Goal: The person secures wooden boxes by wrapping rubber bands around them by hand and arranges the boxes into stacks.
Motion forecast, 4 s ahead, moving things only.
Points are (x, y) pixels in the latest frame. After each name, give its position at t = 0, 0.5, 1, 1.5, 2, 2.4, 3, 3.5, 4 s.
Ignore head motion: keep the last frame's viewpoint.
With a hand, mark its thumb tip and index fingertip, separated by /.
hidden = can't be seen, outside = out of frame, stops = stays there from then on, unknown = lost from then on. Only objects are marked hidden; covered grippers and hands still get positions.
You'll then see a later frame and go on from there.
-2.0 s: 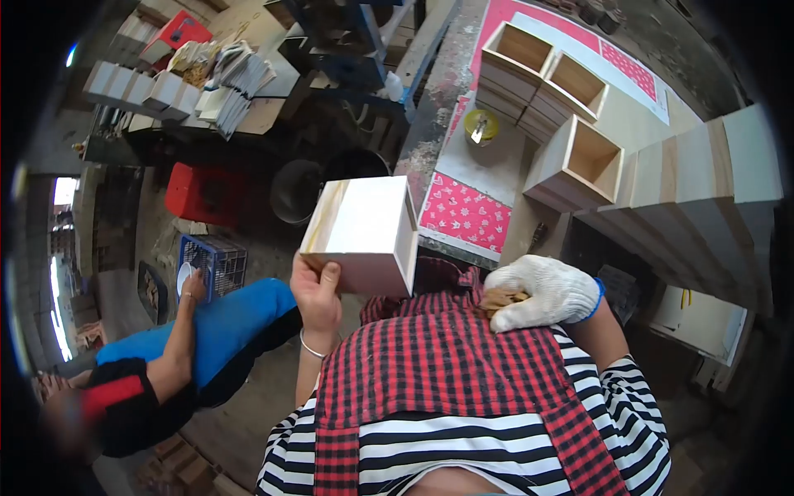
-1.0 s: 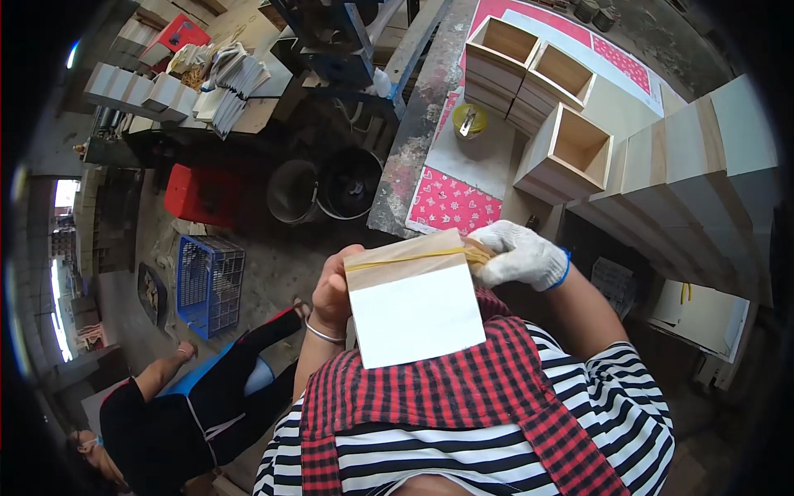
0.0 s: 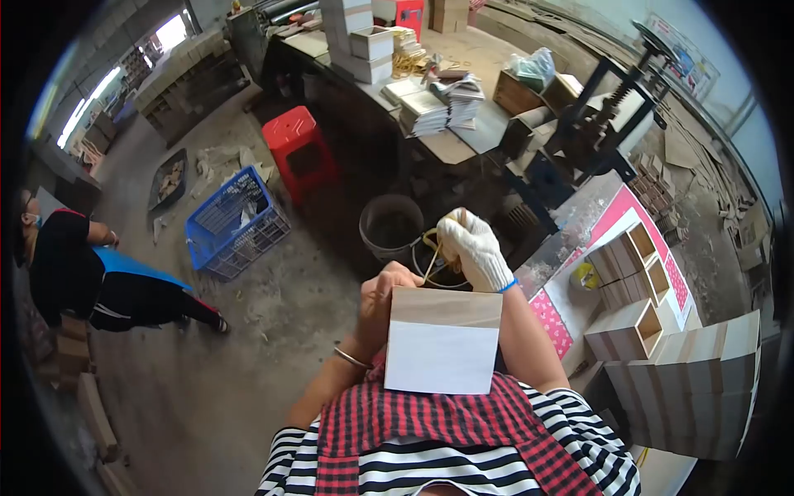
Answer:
open wooden box with white sides: (443, 340) (282, 253) (304, 158) (323, 106) (337, 91) (325, 95) (362, 80) (491, 229) (655, 299)
bunch of yellow rubber bands: (437, 246) (385, 205) (337, 138) (354, 97) (388, 72) (407, 62) stops
left hand: (377, 270)/(417, 299) (249, 188)/(275, 188) (316, 120)/(321, 110) (330, 75)/(332, 74) (344, 65)/(347, 64) (328, 72)/(330, 73) (359, 66)/(362, 65) (446, 230)/(458, 221) (640, 302)/(647, 295)
right hand: (441, 226)/(445, 236) (362, 168)/(374, 177) (314, 109)/(323, 108) (322, 62)/(328, 64) (365, 45)/(369, 46) (398, 29)/(406, 28) (359, 88)/(367, 82) (466, 244)/(480, 233) (535, 374)/(546, 374)

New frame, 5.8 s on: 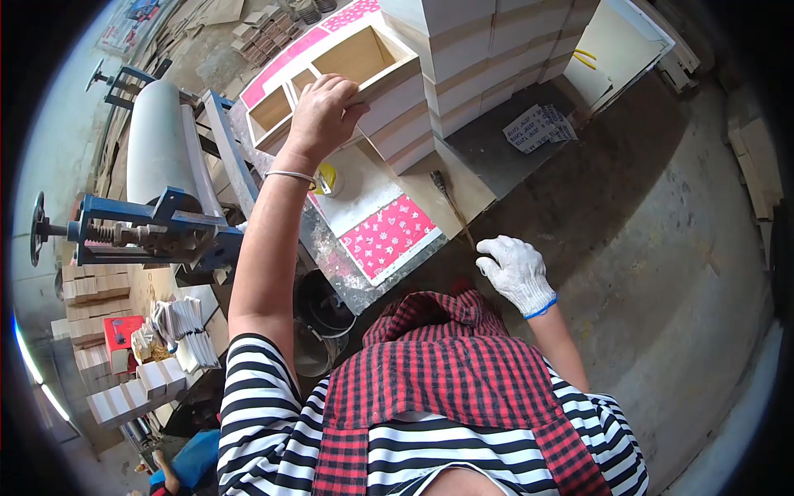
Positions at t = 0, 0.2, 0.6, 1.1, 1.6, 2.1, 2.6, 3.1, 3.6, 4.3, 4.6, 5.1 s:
open wooden box with white sides: (272, 117) (272, 117) (272, 117) (272, 117) (272, 117) (268, 115) (306, 261) (334, 309) (332, 310) (355, 292) (342, 320) (329, 334)
bunch of yellow rubber bands: hidden hidden hidden hidden hidden hidden (332, 254) (350, 324) (388, 342) hidden hidden hidden
left hand: (365, 107)/(356, 96) (367, 107)/(357, 97) (360, 108)/(352, 93) (362, 106)/(353, 94) (317, 95)/(306, 75) (275, 134)/(270, 123) (277, 298)/(278, 277) (301, 340)/(299, 314) (305, 348)/(297, 322) (290, 321)/(292, 307) (288, 341)/(299, 312) (275, 351)/(297, 313)

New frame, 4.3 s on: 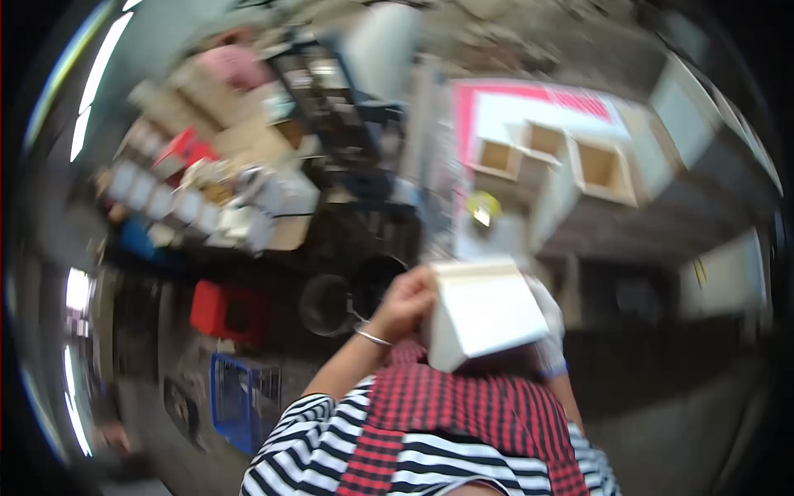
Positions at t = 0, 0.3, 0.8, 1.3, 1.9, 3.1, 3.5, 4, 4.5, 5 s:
open wooden box with white sides: (486, 312) (472, 328) (461, 332) (470, 331) (487, 339) (552, 314) (632, 148) (627, 142) (627, 142) (632, 149)
bunch of yellow rubber bands: hidden hidden hidden hidden hidden hidden (537, 363) (554, 363) (552, 362) (566, 346)
left hand: (435, 294)/(443, 285) (434, 309)/(453, 295) (423, 308)/(452, 294) (432, 312)/(450, 299) (440, 308)/(471, 297) (522, 302)/(534, 282) (609, 162)/(611, 136) (637, 173)/(635, 155) (646, 172)/(640, 152) (647, 172)/(643, 146)
right hand: (519, 289)/(512, 275) (519, 311)/(517, 308) (503, 309)/(496, 302) (505, 312)/(502, 294) (534, 297)/(530, 302) (533, 300)/(523, 308) (541, 348)/(537, 363) (562, 347)/(559, 357) (560, 346)/(559, 356) (575, 333)/(572, 341)

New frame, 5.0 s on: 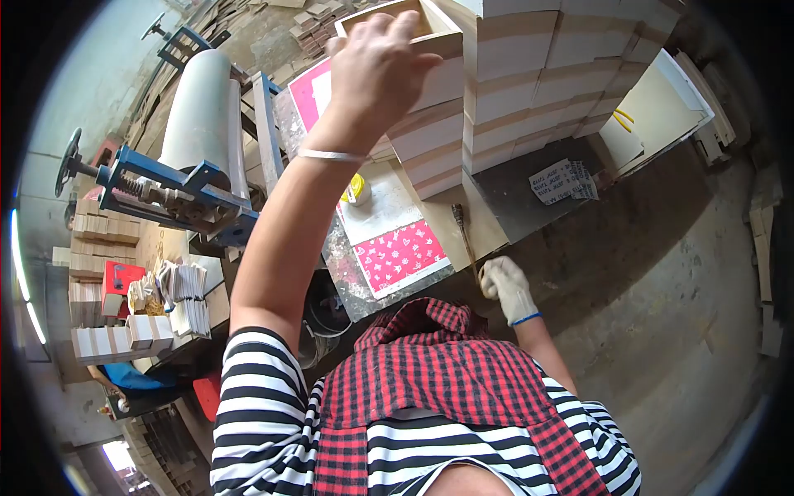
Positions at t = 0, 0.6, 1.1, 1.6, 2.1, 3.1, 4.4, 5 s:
open wooden box with white sides: (407, 50) (395, 60) stops
bunch of yellow rubber bands: (486, 280) (471, 106) (468, 101) (479, 99) (468, 99) (468, 138) (487, 208) (476, 223)
left hand: (433, 61)/(407, 38) (387, 131)/(359, 80) (397, 132)/(375, 89) (396, 142)/(351, 68) (397, 140)/(351, 68) (412, 171)/(369, 110) (394, 162)/(361, 111) (353, 102)/(352, 95)
right hand: (489, 263)/(490, 273) (449, 107)/(467, 95) (445, 104)/(465, 98) (458, 99)/(474, 91) (445, 100)/(466, 93) (452, 138)/(463, 129) (486, 212)/(495, 206) (485, 208)/(482, 209)

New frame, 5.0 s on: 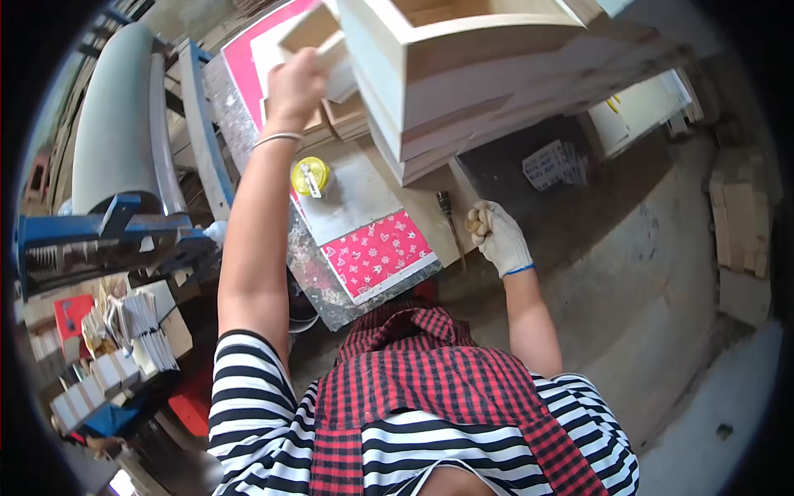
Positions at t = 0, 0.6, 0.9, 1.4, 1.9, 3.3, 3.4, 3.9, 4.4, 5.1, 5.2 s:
open wooden box with white sides: (319, 50) (328, 281) (354, 344) (364, 348) (345, 248) (359, 233) stops
bunch of yellow rubber bands: (476, 223) (420, 237) (429, 317) (477, 350) (435, 249) (247, 414) (235, 428) (206, 464) (196, 453) (194, 466) (194, 465)
left hand: (320, 71)/(318, 61) (301, 326)/(289, 297) (336, 381)/(325, 349) (326, 386)/(322, 349) (377, 279)/(364, 270) (248, 401)/(256, 402) (234, 417)/(241, 418) (203, 456)/(207, 455) (193, 451)/(196, 447) (189, 464)/(193, 461) (189, 462)/(193, 459)
right hand: (487, 206)/(482, 207) (427, 228)/(422, 225) (422, 329)/(415, 309) (483, 354)/(489, 343) (444, 227)/(441, 231) (267, 435)/(251, 425) (255, 447)/(240, 437) (215, 471)/(207, 461) (174, 459)/(180, 452) (180, 464)/(188, 462) (180, 471)/(187, 468)

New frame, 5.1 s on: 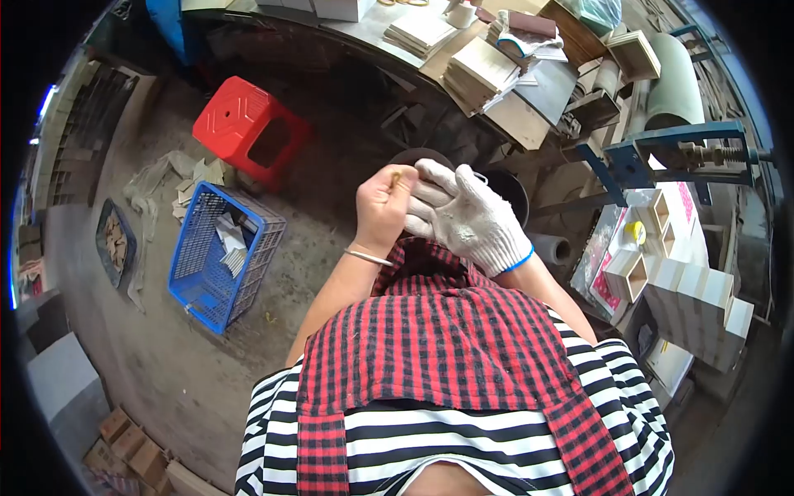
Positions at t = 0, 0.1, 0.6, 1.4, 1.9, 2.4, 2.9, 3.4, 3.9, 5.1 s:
bunch of yellow rubber bands: (396, 181) (373, 176) (404, 179) (427, 194) (440, 203) (329, 163) hidden hidden hidden outside
white work glove with blue cuff: hidden (455, 224) (462, 227) (493, 216) (482, 238) (379, 192) (464, 248) hidden hidden (463, 225)
left hand: (411, 171)/(419, 180) (389, 164)/(399, 174) (432, 178)/(432, 185) (455, 195)/(460, 197) (458, 200)/(458, 193) (363, 159)/(364, 163) (422, 254)/(413, 249) (443, 208)/(432, 209) (526, 223)/(526, 219) outside
right hand: (470, 166)/(418, 168) (468, 169)/(408, 169) (467, 169)/(405, 174) (525, 162)/(454, 142) (450, 224)/(433, 220) (535, 248)/(511, 230) (482, 271)/(459, 233) (450, 243)/(442, 231) (476, 246)/(469, 243) (491, 229)/(491, 221)

